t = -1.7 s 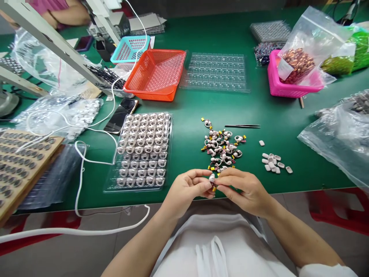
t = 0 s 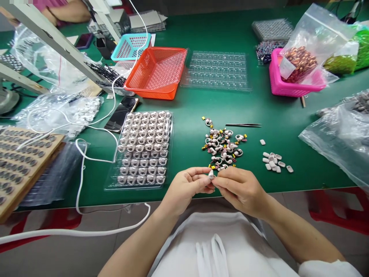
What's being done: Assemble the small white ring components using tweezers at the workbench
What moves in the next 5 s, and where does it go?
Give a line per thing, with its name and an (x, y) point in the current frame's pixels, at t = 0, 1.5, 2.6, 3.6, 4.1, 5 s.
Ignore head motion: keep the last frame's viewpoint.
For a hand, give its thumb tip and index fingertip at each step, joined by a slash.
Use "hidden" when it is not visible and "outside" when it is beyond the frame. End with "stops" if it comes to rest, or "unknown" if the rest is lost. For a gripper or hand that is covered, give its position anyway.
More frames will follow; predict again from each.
white ring component with yellow part: (211, 175) (214, 177) (213, 178) (210, 182) (215, 182) (203, 175)
metal tweezers: (244, 125) (244, 125) (244, 125) (244, 125) (244, 125) (270, 139)
left hand: (211, 178)/(211, 170) (214, 182)/(215, 180) (212, 183)/(215, 181) (216, 181)/(216, 177) (219, 179)/(217, 177) (205, 173)/(207, 169)
right hand: (219, 185)/(210, 185) (217, 177)/(218, 180) (218, 179)/(216, 186) (225, 186)/(218, 179) (226, 183)/(221, 180) (252, 149)/(252, 147)

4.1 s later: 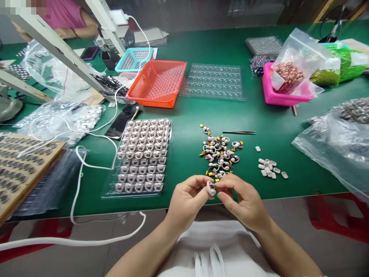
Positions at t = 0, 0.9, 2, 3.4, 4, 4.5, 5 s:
white ring component with yellow part: (211, 189) (200, 182) (202, 183) (204, 188) stops
metal tweezers: (240, 132) (260, 147) (241, 193) (238, 184) (234, 180) (235, 180) (236, 184)
left hand: (214, 186)/(213, 184) (201, 180)/(203, 176) (205, 181)/(205, 177) (203, 185)/(206, 181) (202, 184)/(206, 181) (206, 185)/(208, 183) (206, 184)/(208, 186)
right hand: (222, 190)/(217, 187) (246, 156)/(245, 155) (226, 193)/(224, 189) (227, 188)/(227, 183) (225, 184)/(227, 181) (226, 185)/(227, 183) (231, 184)/(219, 187)

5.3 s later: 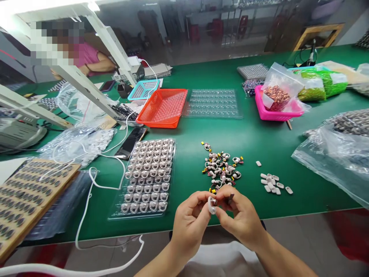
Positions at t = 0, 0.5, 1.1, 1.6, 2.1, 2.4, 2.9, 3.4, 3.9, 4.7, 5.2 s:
white ring component with yellow part: (212, 205) (213, 205) (217, 209) (216, 213) (216, 218) (213, 215) (222, 216) (214, 213) (208, 206) (213, 209) (212, 207)
metal tweezers: (230, 199) (230, 198) (230, 196) (230, 197) (232, 203) (228, 197) (236, 203) (237, 200) (238, 197) (229, 202) (233, 204)
left hand: (215, 204)/(217, 201) (217, 205)/(220, 199) (219, 208)/(222, 203) (217, 212)/(220, 209) (217, 214)/(222, 213) (215, 214)/(219, 211) (225, 222)/(223, 210) (218, 222)/(221, 199) (214, 204)/(214, 199) stops
right hand: (214, 208)/(215, 206) (216, 203)/(219, 207) (215, 206)/(223, 206) (215, 210)/(223, 210) (216, 215)/(223, 214) (214, 212)/(221, 211) (216, 213)/(222, 214) (215, 205)/(218, 206) (229, 205)/(225, 206) (216, 211)/(222, 216) (219, 208)/(219, 215)

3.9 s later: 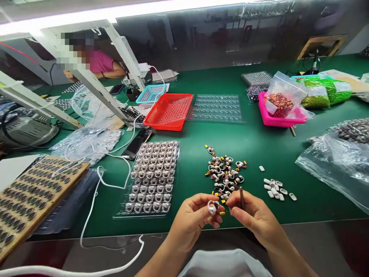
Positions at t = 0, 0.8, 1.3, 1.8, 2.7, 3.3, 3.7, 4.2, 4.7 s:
white ring component with yellow part: (213, 207) (217, 211) (216, 209) (217, 211) (220, 214) (219, 215) (222, 214) (217, 210) (217, 209)
metal tweezers: (242, 200) (233, 204) (237, 207) (236, 205) (237, 207) (236, 207) (238, 205) (230, 236) (237, 240)
left hand: (219, 206)/(218, 201) (218, 209)/(218, 203) (220, 207)/(218, 200) (219, 208)/(220, 203) (221, 213)/(222, 207) (223, 213)/(221, 210) (224, 213)/(222, 209) (222, 205)/(220, 205) (221, 206)/(219, 206)
right hand: (234, 208)/(229, 208) (221, 213)/(226, 219) (223, 210)/(224, 218) (225, 209)/(223, 216) (223, 211)/(226, 215) (222, 212)/(222, 216) (224, 209)/(223, 211) (228, 218)/(219, 207) (227, 216)/(220, 213)

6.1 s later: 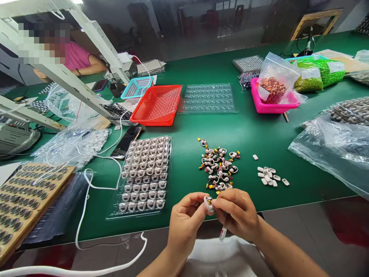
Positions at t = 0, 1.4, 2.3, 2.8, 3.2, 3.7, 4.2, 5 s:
white ring component with yellow part: (209, 204) (220, 203) (211, 187) (202, 190) (209, 203) (210, 207) (216, 210) (215, 212)
metal tweezers: (224, 229) (235, 196) (256, 150) (246, 165) (233, 196) (233, 207) (228, 209) (236, 203)
small white oval cap: (255, 157) (255, 157) (247, 163) (243, 166) (215, 192) (217, 189) (217, 190) (219, 194)
left hand: (210, 201)/(209, 198) (218, 204)/(220, 199) (216, 184)/(216, 189) (207, 188)/(207, 195) (210, 199)/(211, 197) (210, 204)/(212, 200) (213, 207)/(216, 202) (213, 209)/(215, 204)
right hand: (216, 208)/(211, 206) (219, 199)/(220, 203) (255, 156)/(255, 157) (243, 172)/(243, 172) (218, 197)/(215, 190) (222, 200)/(219, 197) (224, 205)/(219, 197) (220, 198)/(219, 193)

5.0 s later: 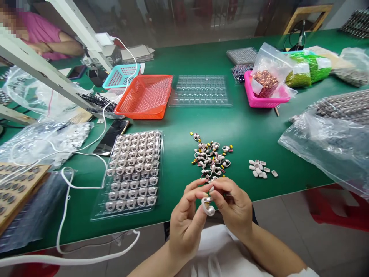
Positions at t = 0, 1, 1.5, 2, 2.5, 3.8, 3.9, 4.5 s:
white ring component with yellow part: (208, 206) (203, 200) (206, 200) (207, 199) (209, 199) stops
metal tweezers: (228, 196) (226, 197) (226, 194) (226, 192) (228, 194) (225, 189) (226, 188) (229, 201)
small white oval cap: (212, 189) (206, 197) (207, 195) stops
left hand: (206, 204)/(208, 199) (204, 197)/(206, 193) (204, 198)/(206, 192) (205, 198)/(207, 192) (205, 200)/(207, 192) (210, 201)/(214, 192) stops
right hand: (213, 192)/(212, 188) (212, 197)/(206, 193) stops

